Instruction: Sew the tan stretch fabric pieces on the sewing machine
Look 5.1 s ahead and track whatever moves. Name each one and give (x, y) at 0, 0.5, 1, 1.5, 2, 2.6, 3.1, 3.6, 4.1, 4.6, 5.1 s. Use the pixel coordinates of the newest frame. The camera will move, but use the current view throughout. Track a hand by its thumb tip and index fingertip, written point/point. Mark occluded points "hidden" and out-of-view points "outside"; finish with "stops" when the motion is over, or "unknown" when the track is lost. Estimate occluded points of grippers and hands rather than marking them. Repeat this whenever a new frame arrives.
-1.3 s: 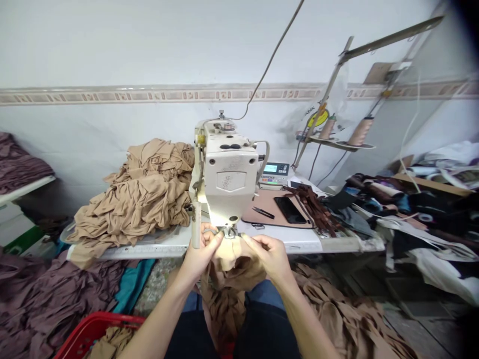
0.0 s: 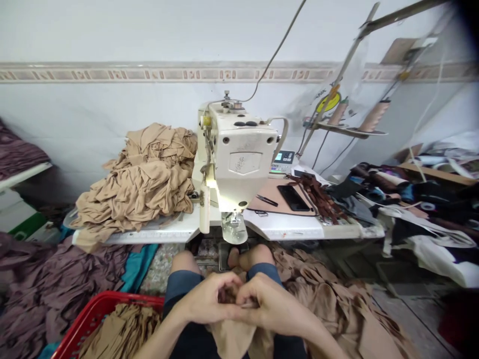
tan stretch fabric piece: (236, 334) (238, 293) (239, 274) (242, 265) (233, 264) (246, 273) hidden hidden hidden hidden hidden
tan stretch fabric piece: hidden hidden hidden hidden hidden (158, 198) (225, 313) (233, 308) (234, 291) (233, 275) (238, 262)
left hand: (241, 310)/(239, 296) (229, 273)/(234, 266) (226, 244)/(229, 253) (228, 223)/(219, 224) unknown
right hand: (231, 310)/(251, 324) (247, 270)/(249, 284) (250, 242)/(249, 250) (251, 225)/(250, 234) (258, 250)/(265, 273) (268, 276)/(272, 295) (287, 288)/(284, 285) (236, 296)/(237, 309) (246, 273)/(251, 289) (249, 238)/(250, 251) (252, 221)/(253, 232)

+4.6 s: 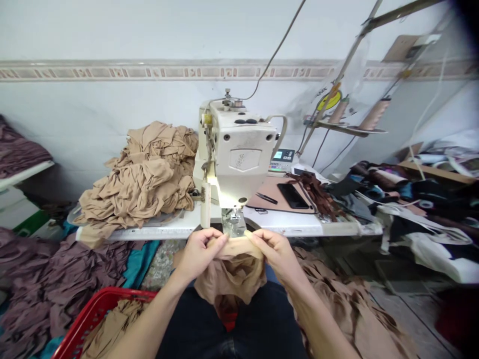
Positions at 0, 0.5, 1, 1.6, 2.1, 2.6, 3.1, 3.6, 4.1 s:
tan stretch fabric piece: (234, 269) (238, 257) (233, 258) (220, 258) (241, 330) (238, 291) (239, 272) (240, 257) (238, 257)
left hand: (226, 236)/(225, 246) (227, 217)/(221, 216) (218, 225)/(215, 231) (208, 238)/(208, 247) (245, 317)/(243, 299) (226, 270)/(231, 265) (223, 248)/(227, 258) (228, 222)/(220, 225) (227, 215)/(220, 216)
right hand: (249, 234)/(250, 246) (252, 217)/(252, 228) (256, 233)/(254, 239) (231, 254)/(228, 264) (239, 311)/(257, 318) (247, 266)/(251, 281) unknown

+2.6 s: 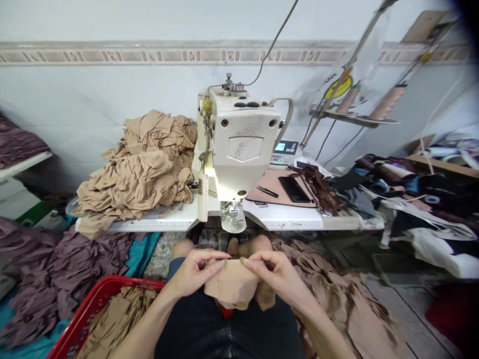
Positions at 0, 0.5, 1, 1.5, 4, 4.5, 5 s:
tan stretch fabric piece: (235, 283) (237, 266) (238, 251) (236, 250) hidden hidden hidden
tan stretch fabric piece: hidden hidden hidden hidden (160, 211) (219, 268) (242, 316)
left hand: (224, 263)/(229, 258) (221, 242)/(225, 251) (226, 215)/(218, 218) (225, 208)/(218, 209) (161, 186)/(153, 186) (212, 253)/(213, 253) (239, 321)/(223, 316)

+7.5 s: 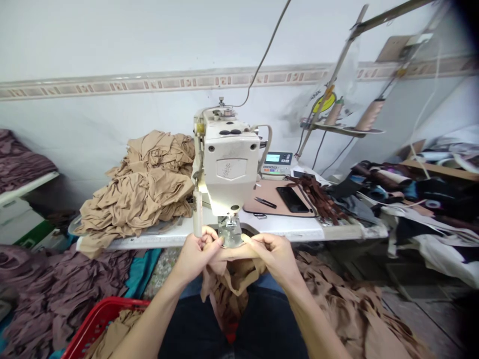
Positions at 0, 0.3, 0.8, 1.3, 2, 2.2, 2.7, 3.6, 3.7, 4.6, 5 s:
tan stretch fabric piece: (234, 273) (235, 283) (232, 271) (235, 268) (217, 259) (224, 267) (236, 355) (235, 279) (235, 274) (234, 267) (249, 282)
left hand: (224, 241)/(218, 245) (221, 258)/(226, 257) (221, 233)/(215, 235) (225, 223)/(217, 223) (201, 237)/(199, 242) (210, 259)/(208, 271) (235, 336)/(227, 335) (220, 255)/(223, 262) (221, 248)/(222, 256) (221, 224)/(215, 230) (176, 224)/(180, 222)
right hand: (246, 238)/(250, 251) (250, 251)/(252, 266) (245, 231)/(251, 245) (249, 227)/(250, 238) (221, 259)/(217, 269) (233, 266)/(235, 279) (229, 332)/(244, 335) (245, 250)/(244, 258) (244, 243)/(243, 249) (250, 235)/(251, 248) (273, 262)/(269, 279)

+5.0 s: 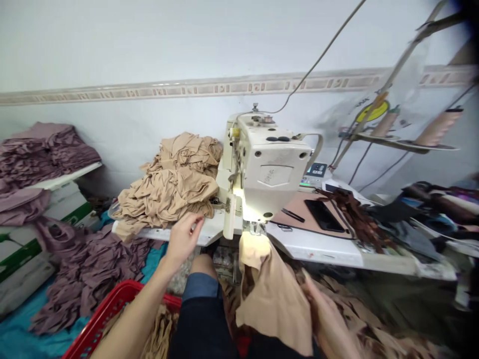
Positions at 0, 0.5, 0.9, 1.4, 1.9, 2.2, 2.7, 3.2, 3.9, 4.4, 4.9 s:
tan stretch fabric piece: (271, 294) (286, 296) hidden hidden hidden hidden hidden hidden hidden hidden hidden
tan stretch fabric piece: hidden (179, 196) (243, 304) (236, 282) (268, 330) (253, 327) (246, 307) (253, 287) (258, 272) (253, 272) (242, 264)
left hand: (202, 221)/(205, 219) (182, 204)/(183, 208) (239, 261)/(235, 263) (243, 284)/(248, 272) (252, 315)/(245, 329) (253, 308)/(243, 319) (242, 285)/(247, 285) (240, 257)/(244, 272) (252, 229)/(244, 226) (236, 238)/(232, 239) (236, 238)/(230, 247)
right hand: (301, 279)/(294, 296) (325, 299)/(327, 306) unknown

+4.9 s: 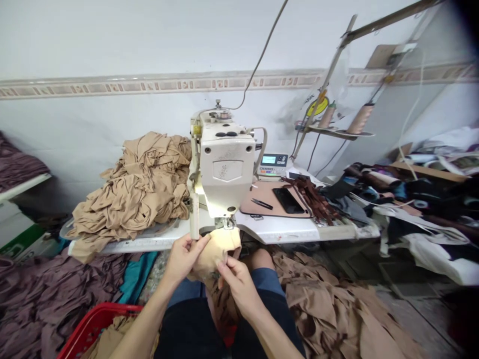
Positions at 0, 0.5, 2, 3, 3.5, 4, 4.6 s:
tan stretch fabric piece: (216, 261) (239, 337) (231, 268) hidden hidden hidden hidden
tan stretch fabric piece: hidden hidden hidden hidden (140, 192) (175, 233) (210, 336)
left hand: (208, 237)/(204, 247) (235, 305)/(234, 295) (219, 233)/(211, 235) (151, 226)/(154, 226) (146, 193)/(148, 195) (167, 224)/(168, 228) (208, 326)/(213, 312)
right hand: (217, 260)/(213, 271) (232, 320)/(252, 332) (243, 233)/(244, 240) unknown

